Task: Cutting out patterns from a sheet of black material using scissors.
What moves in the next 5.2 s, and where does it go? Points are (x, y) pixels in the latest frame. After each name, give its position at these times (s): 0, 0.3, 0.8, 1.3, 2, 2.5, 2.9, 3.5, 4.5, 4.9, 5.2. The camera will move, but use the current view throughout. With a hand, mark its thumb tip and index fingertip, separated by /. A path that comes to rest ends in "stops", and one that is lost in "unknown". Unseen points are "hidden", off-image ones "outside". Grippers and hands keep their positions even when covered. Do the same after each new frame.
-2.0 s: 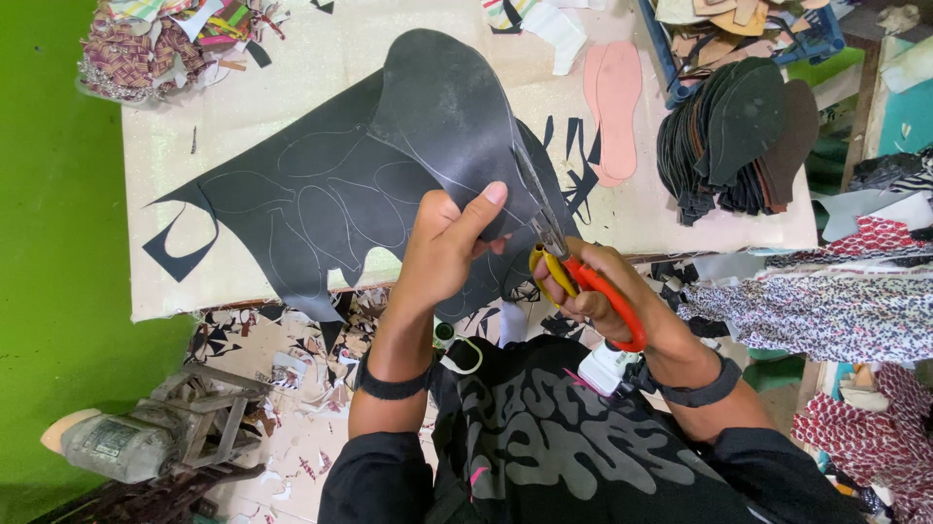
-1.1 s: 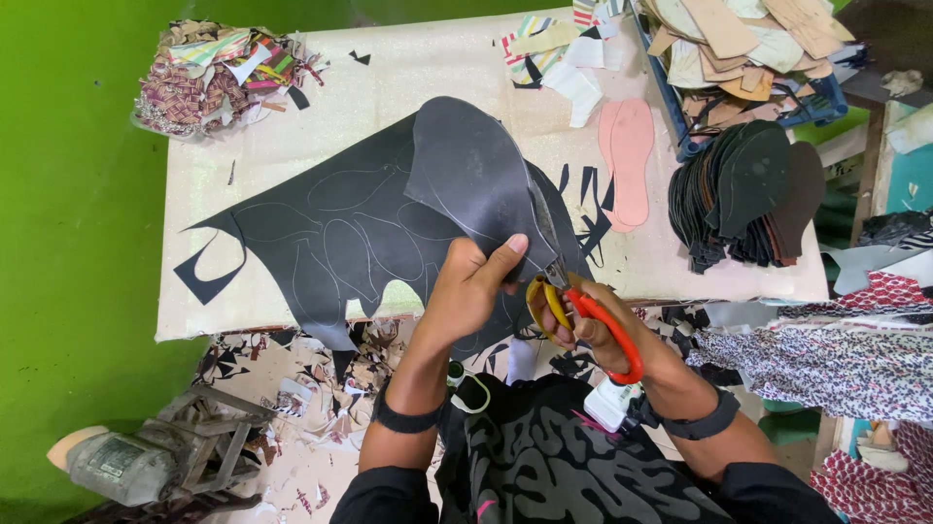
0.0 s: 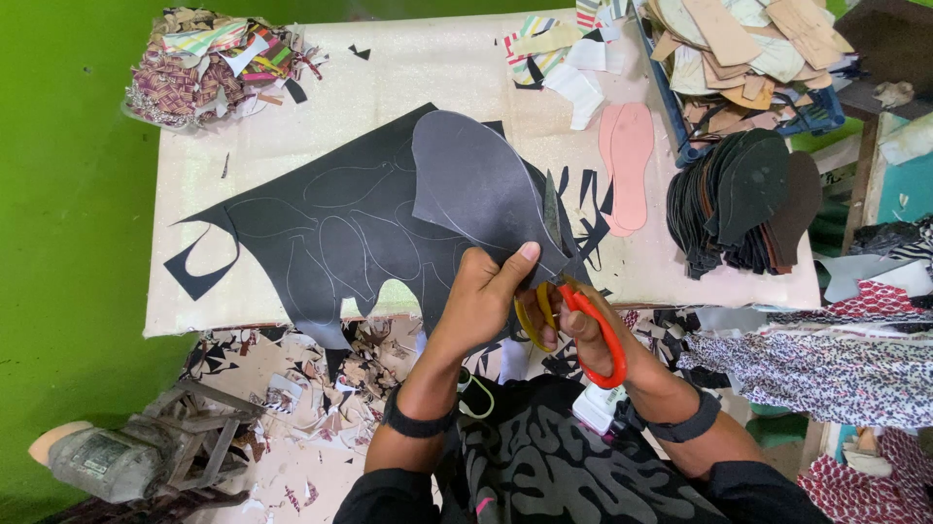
sole-shaped piece of black material: (478, 186) (475, 189) (482, 190) (481, 197) (487, 211) (486, 218) (486, 222) (487, 222) (497, 229) stops
left hand: (531, 247)/(519, 296) (528, 247)/(513, 299) (529, 256)/(528, 279) (504, 227)/(505, 213) (506, 232)/(508, 223) (508, 241)/(512, 227) (506, 247)/(511, 237) (505, 243)/(510, 232) (516, 250)/(518, 232) stops
right hand: (577, 321)/(534, 316) (590, 326)/(551, 323) (576, 325)/(535, 304) (581, 330)/(552, 325) (577, 324)/(535, 310) (575, 323)/(540, 313) (571, 326)/(531, 294) (578, 328)/(526, 308) (602, 330)/(538, 294) (600, 340)/(540, 300) (600, 343)/(539, 297)

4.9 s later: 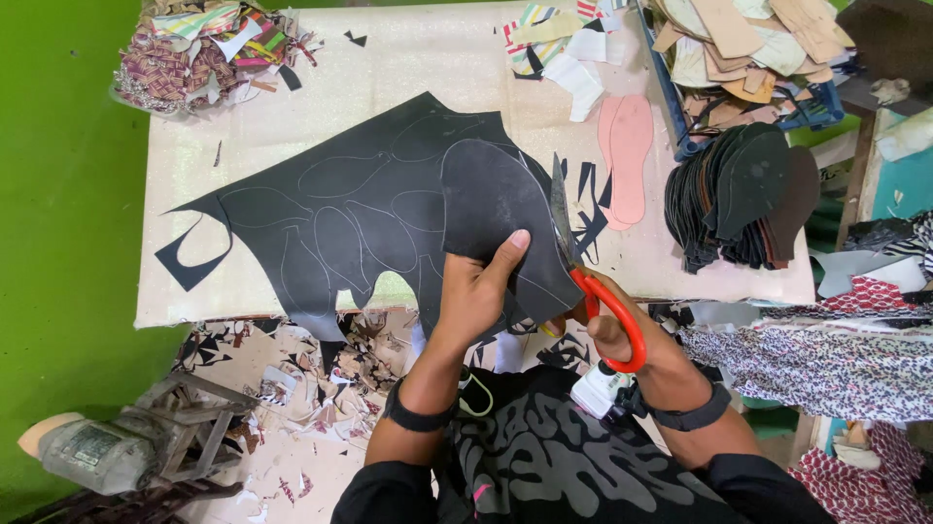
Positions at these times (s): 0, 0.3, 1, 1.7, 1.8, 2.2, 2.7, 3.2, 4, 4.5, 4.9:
scissors with orange and yellow handles: (574, 269) (575, 270) (575, 260) (579, 248) (568, 258) (538, 214) (516, 198) (464, 180) outside (476, 172) (518, 252)
sole-shaped piece of black material: (501, 217) (501, 217) (515, 224) (440, 189) (423, 194) (371, 187) (357, 162) (376, 161) (323, 92) (312, 67) (382, 155)
left hand: (522, 237)/(522, 222) (524, 237)/(525, 224) (538, 246)/(534, 225) (483, 217)/(479, 219) (466, 215)/(462, 209) (413, 202)/(417, 203) (381, 189)/(379, 181) (372, 188)/(373, 178) (297, 154)/(315, 101) (341, 112)/(344, 85) (420, 193)/(407, 168)
right hand: (604, 331)/(541, 290) (604, 333)/(540, 287) (602, 313)/(569, 261) (579, 268)/(596, 255) (571, 279)/(590, 260) (549, 240)/(556, 211) (505, 218)/(520, 195) (443, 205)/(468, 172) outside (468, 188)/(476, 167) (507, 283)/(507, 244)

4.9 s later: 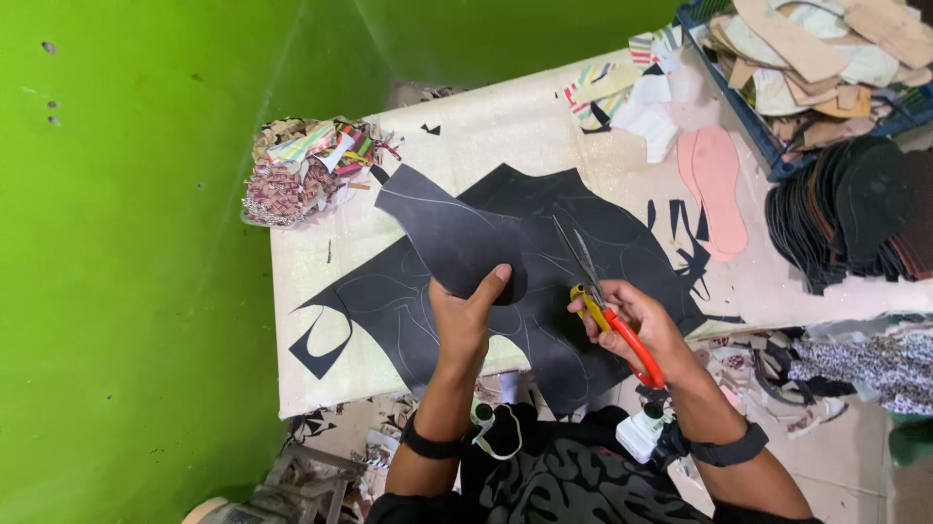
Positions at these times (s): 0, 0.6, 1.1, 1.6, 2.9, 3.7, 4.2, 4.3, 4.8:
scissors with orange and yellow handles: (601, 301) (673, 319) (727, 321) (712, 323) (682, 344) (684, 340) (700, 337) (706, 337) (698, 335)
sole-shaped piece of black material: (461, 239) (584, 233) (619, 237) (595, 251) (567, 280) (575, 278) (590, 272) stops
left hand: (502, 266)/(483, 245) (642, 275)/(618, 256) (685, 282)/(658, 260) (667, 286)/(639, 271) (644, 307)/(616, 292) (651, 312)/(626, 296) (663, 313)/(636, 295) stops
right hand: (599, 335)/(586, 294) (683, 338)/(655, 322) (771, 365)/(692, 331) (752, 369)/(687, 342) (731, 394)/(666, 363) (719, 385)/(670, 362) (723, 386)/(685, 355) (739, 386)/(686, 355) (732, 379)/(686, 354)

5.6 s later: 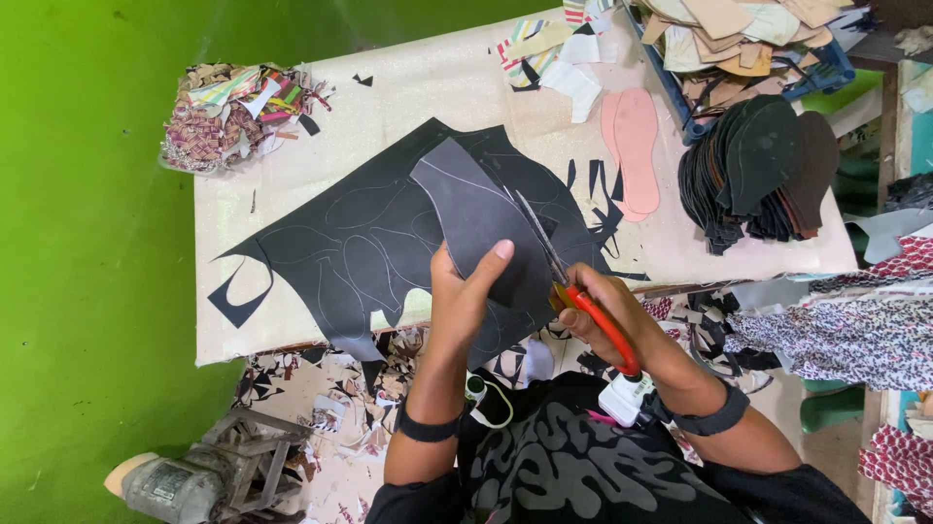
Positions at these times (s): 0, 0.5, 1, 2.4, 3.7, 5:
scissors with orange and yellow handles: (566, 282) (567, 280) (566, 281) (531, 287) stops
sole-shaped piece of black material: (484, 221) (487, 217) (489, 221) (461, 253) (464, 257) (468, 270)
left hand: (512, 252)/(507, 234) (511, 240)/(511, 230) (515, 246)/(514, 236) (476, 248)/(478, 241) (480, 264)/(482, 259) (462, 245)/(474, 241)
right hand: (563, 325)/(565, 300) (568, 313)/(557, 293) (567, 312)/(555, 304) (523, 312)/(538, 310) (529, 318)/(535, 313) (523, 313)/(544, 309)

